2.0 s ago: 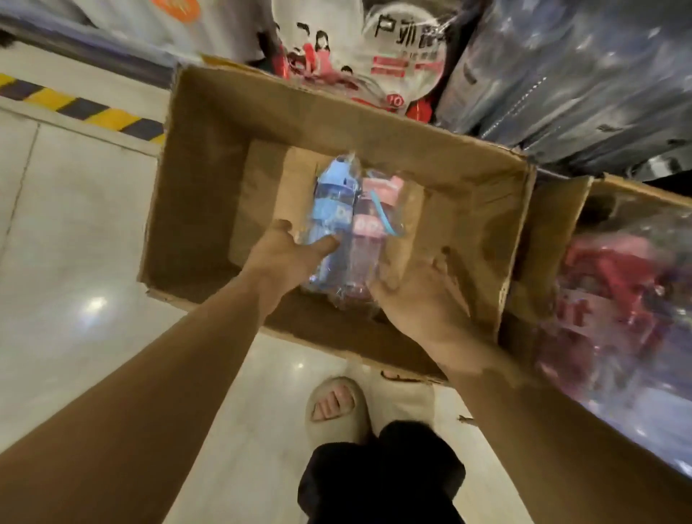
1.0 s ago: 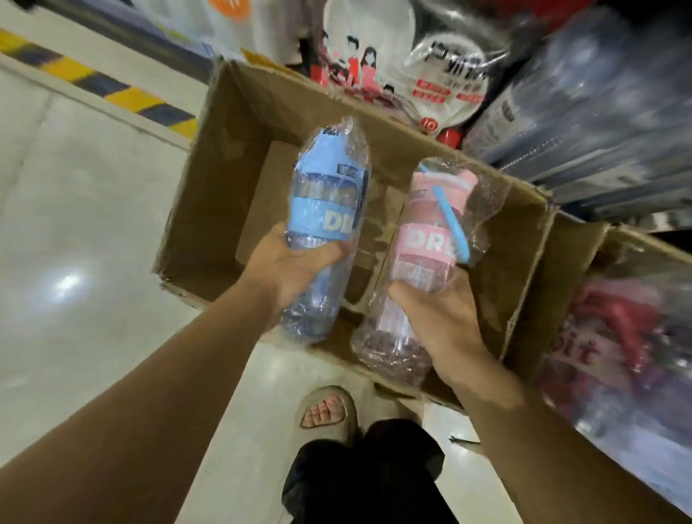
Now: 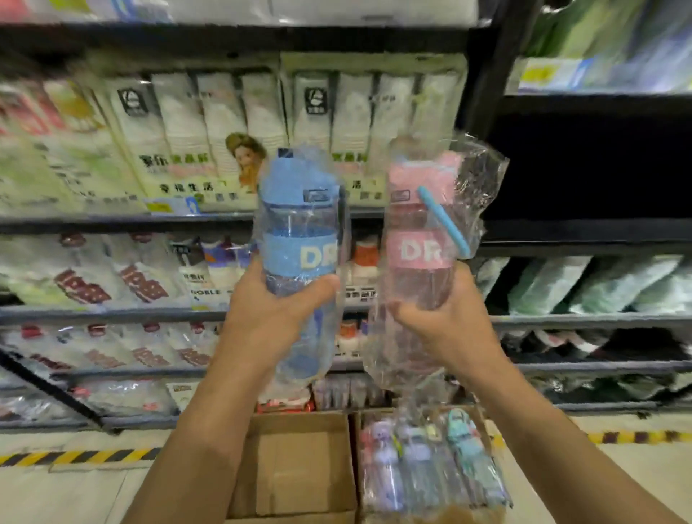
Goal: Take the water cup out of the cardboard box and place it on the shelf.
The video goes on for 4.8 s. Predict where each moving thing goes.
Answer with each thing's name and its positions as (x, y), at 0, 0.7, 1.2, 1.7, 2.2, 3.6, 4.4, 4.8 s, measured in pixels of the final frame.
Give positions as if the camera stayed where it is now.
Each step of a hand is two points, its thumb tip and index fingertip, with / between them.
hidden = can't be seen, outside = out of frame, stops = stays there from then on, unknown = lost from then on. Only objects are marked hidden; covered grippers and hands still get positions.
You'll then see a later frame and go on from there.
blue DREAM water bottle: (301, 265) outside outside outside outside outside outside outside
pink DREAM water bottle with blue strap: (418, 268) outside outside outside outside outside outside outside
left hand: (334, 279)/(308, 256) outside outside outside outside outside outside outside
right hand: (386, 302)/(417, 261) outside outside outside outside outside outside outside

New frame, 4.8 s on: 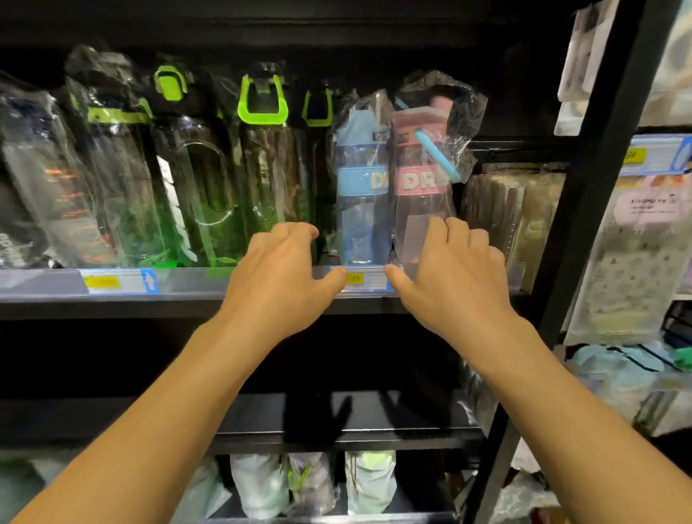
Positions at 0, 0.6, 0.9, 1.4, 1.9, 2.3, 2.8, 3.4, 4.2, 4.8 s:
left hand: (344, 264)/(312, 222) outside outside outside outside outside outside outside outside outside
right hand: (386, 266)/(434, 234) outside outside outside outside outside outside outside outside outside

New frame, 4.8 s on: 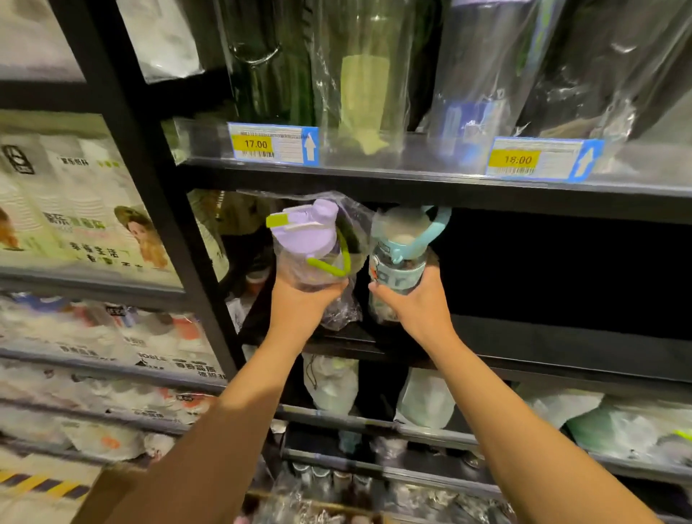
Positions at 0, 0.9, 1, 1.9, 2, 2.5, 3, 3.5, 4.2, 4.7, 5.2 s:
lilac water bottle with green strap: (314, 263) (327, 235) (328, 230) (334, 219) (339, 225) stops
teal water bottle with loop handle: (399, 268) (394, 240) (391, 235) (385, 227) (392, 228) stops
left hand: (342, 283)/(318, 263) (342, 273)/(316, 253) (343, 264)/(314, 239) (347, 241)/(311, 216) (344, 246)/(318, 222) (283, 376)/(269, 345) outside outside outside outside outside
right hand: (371, 288)/(396, 259) (374, 278)/(400, 252) (373, 270)/(401, 245) (375, 247)/(411, 229) (376, 252)/(410, 236) (329, 380)/(363, 345) outside outside outside outside outside

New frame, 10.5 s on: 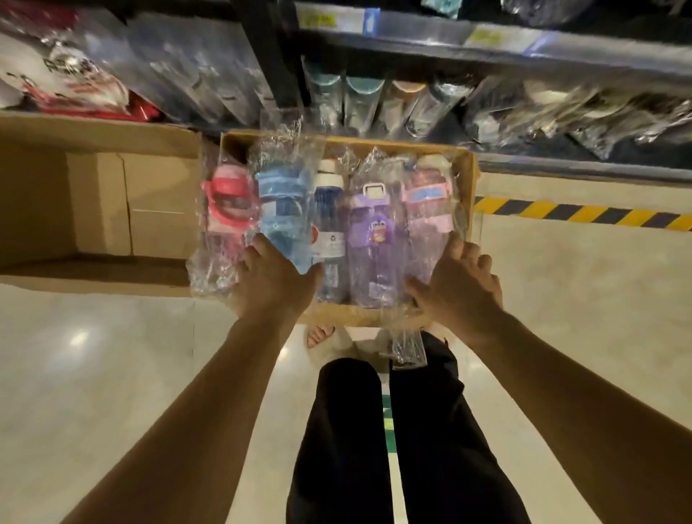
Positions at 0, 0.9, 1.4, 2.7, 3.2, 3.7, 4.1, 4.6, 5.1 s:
light blue lettered water bottle: (283, 221) (281, 241) (249, 274) hidden hidden hidden hidden hidden hidden
pink water bottle with blue lid accents: (430, 229) (462, 249) (624, 271) hidden hidden hidden hidden hidden hidden
left hand: (321, 263)/(260, 236) (318, 268)/(261, 233) (326, 333)/(226, 231) unknown
right hand: (402, 273)/(452, 234) (433, 272)/(478, 249) (546, 324)/(558, 258) unknown

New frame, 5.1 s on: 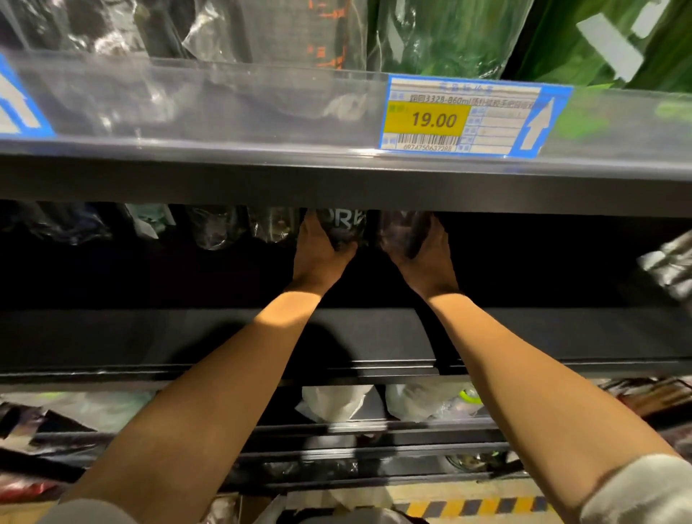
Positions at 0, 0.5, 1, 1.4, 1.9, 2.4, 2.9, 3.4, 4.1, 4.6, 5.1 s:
light blue lettered water bottle: (343, 227) (338, 206) stops
pink water bottle with blue lid accents: (403, 232) (399, 209) (399, 209) (399, 209) (399, 209) (399, 209) (399, 209) (399, 209) (399, 209) hidden hidden
pink water bottle with red handle: hidden hidden hidden hidden outside outside outside outside outside outside (513, 355)
left hand: (352, 246)/(314, 209) (296, 344)/(271, 333) outside outside outside outside outside outside unknown
right hand: (390, 244)/(433, 218) (367, 364)/(408, 326) outside outside outside outside outside outside outside unknown

